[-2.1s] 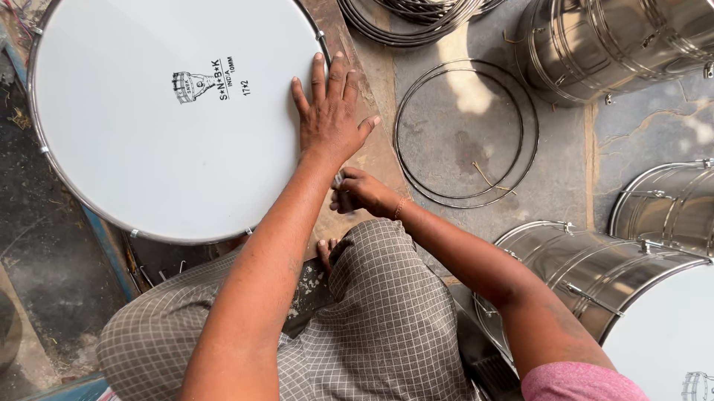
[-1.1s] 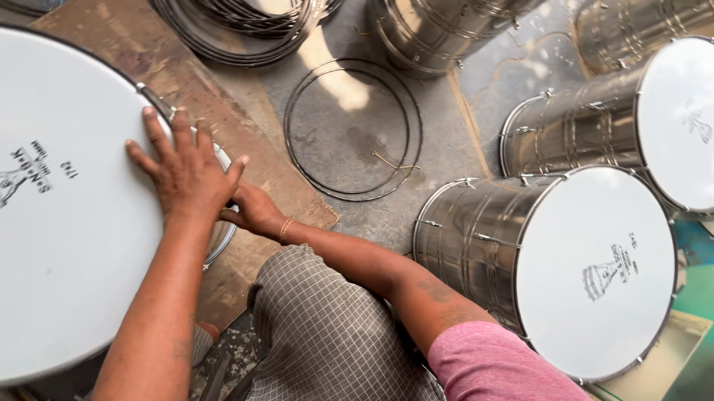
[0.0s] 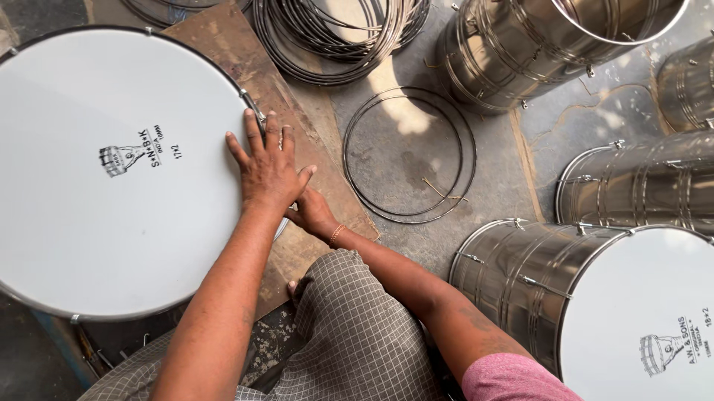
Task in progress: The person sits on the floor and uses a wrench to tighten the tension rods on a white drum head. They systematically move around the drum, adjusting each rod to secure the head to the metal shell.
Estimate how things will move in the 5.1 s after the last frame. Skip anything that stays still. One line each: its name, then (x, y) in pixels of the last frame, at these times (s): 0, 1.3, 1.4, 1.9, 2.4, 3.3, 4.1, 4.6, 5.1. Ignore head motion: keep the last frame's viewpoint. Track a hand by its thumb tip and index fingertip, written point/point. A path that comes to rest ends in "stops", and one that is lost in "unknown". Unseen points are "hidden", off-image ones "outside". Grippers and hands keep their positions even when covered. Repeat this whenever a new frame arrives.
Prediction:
steel drum with white S*N*B*K head: (121, 173) (254, 183) (256, 183) (227, 198) (107, 166) (105, 173) (104, 168) (108, 173) (110, 172)
small metal wrench: (293, 206) (250, 191) (251, 190) (283, 198) (314, 214) hidden (290, 203) (306, 201) (290, 220)
left hand: (313, 169)/(288, 127) (279, 157)/(246, 140) (279, 157)/(247, 142) (232, 157)/(222, 166) (297, 154)/(251, 104) (294, 151)/(248, 105) (279, 146)/(242, 102) stops
right hand: (281, 211)/(285, 197) (253, 201)/(247, 183) (257, 200)/(249, 182) (276, 197)/(270, 182) (313, 216)/(315, 216) (295, 184)/(303, 184) (288, 210)/(292, 216) (315, 209)/(318, 209) (286, 226)/(282, 224)

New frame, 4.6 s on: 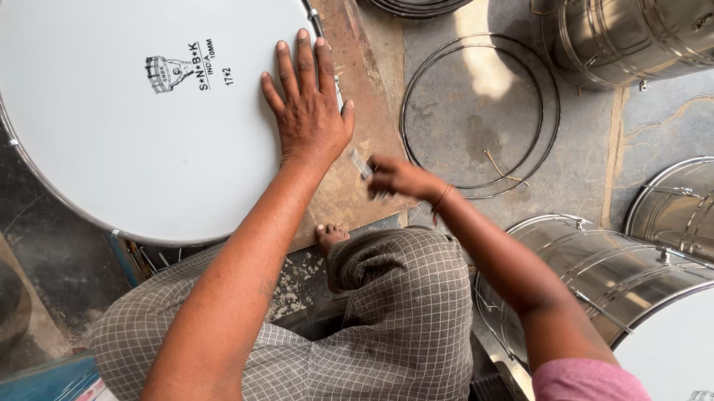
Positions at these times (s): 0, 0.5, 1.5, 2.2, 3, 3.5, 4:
small metal wrench: (364, 168) (341, 185) (340, 184) (341, 169) (323, 195) (362, 139) (340, 171)
left hand: (345, 103)/(317, 43) (342, 103)/(317, 42) (338, 101)/(317, 41) (337, 97)/(314, 34) (333, 95)/(320, 34) (332, 96)/(317, 33) (336, 94)/(320, 29)
right hand: (371, 180)/(374, 180) (336, 191)/(331, 186) (338, 193)/(339, 190) (337, 178)/(331, 175) (320, 182)/(313, 168) (365, 144)/(367, 149) (334, 176)/(330, 177)

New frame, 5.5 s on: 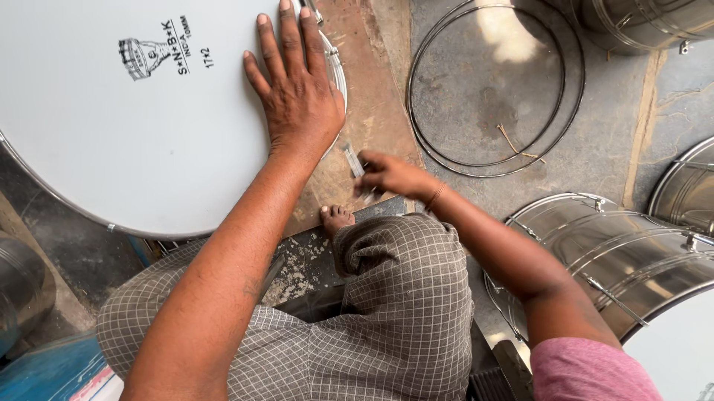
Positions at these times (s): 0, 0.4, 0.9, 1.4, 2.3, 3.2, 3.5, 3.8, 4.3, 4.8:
steel drum with white S*N*B*K head: (145, 95) (137, 88) (138, 84) (139, 88) (128, 92) (107, 179) (125, 213) (129, 224) (88, 276) (135, 178)
small metal wrench: (357, 169) (336, 174) (353, 123) (350, 170) (353, 112) outside outside outside (304, 400) (302, 342)
left hand: (322, 86)/(301, 16) (321, 80)/(298, 9) (321, 80)/(300, 12) (323, 82)/(298, 13) (327, 81)/(301, 12) (302, 225)/(272, 176) (215, 250)/(175, 219) (181, 240)/(160, 223) (178, 255)/(76, 276) (284, 241)/(219, 202)
right hand: (359, 180)/(354, 171) (327, 179)/(324, 173) (351, 127)/(356, 133) (357, 181)/(357, 176) (352, 129)/(354, 131) (419, 344)/(444, 323) (341, 339)/(350, 315) (338, 319)/(343, 292) (365, 300)/(379, 280) (370, 272)/(384, 255)

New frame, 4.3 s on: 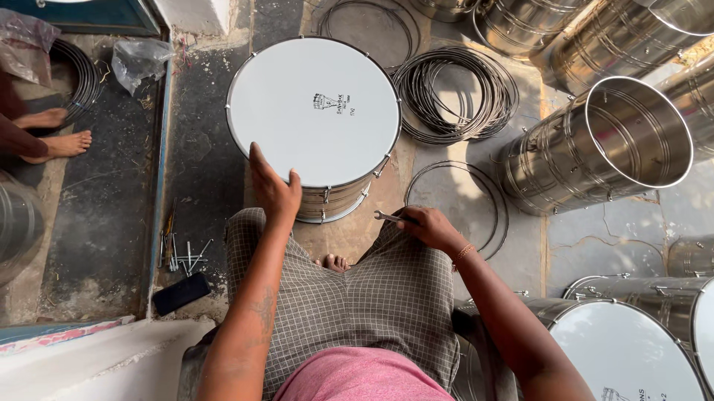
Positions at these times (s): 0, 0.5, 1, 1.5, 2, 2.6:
small metal wrench: (390, 217) (390, 196) (397, 197) (369, 182) (332, 152) (332, 152)
left hand: (292, 170)/(252, 147) (334, 204)/(310, 163) (323, 183)/(295, 158) (271, 174)/(307, 167) (280, 177)/(312, 175) (294, 185)/(324, 174)
right hand: (398, 226)/(405, 221) (401, 214)/(407, 212) (404, 215)/(406, 211) (372, 195)/(371, 192) (351, 164)/(358, 158) (382, 169)/(401, 151)

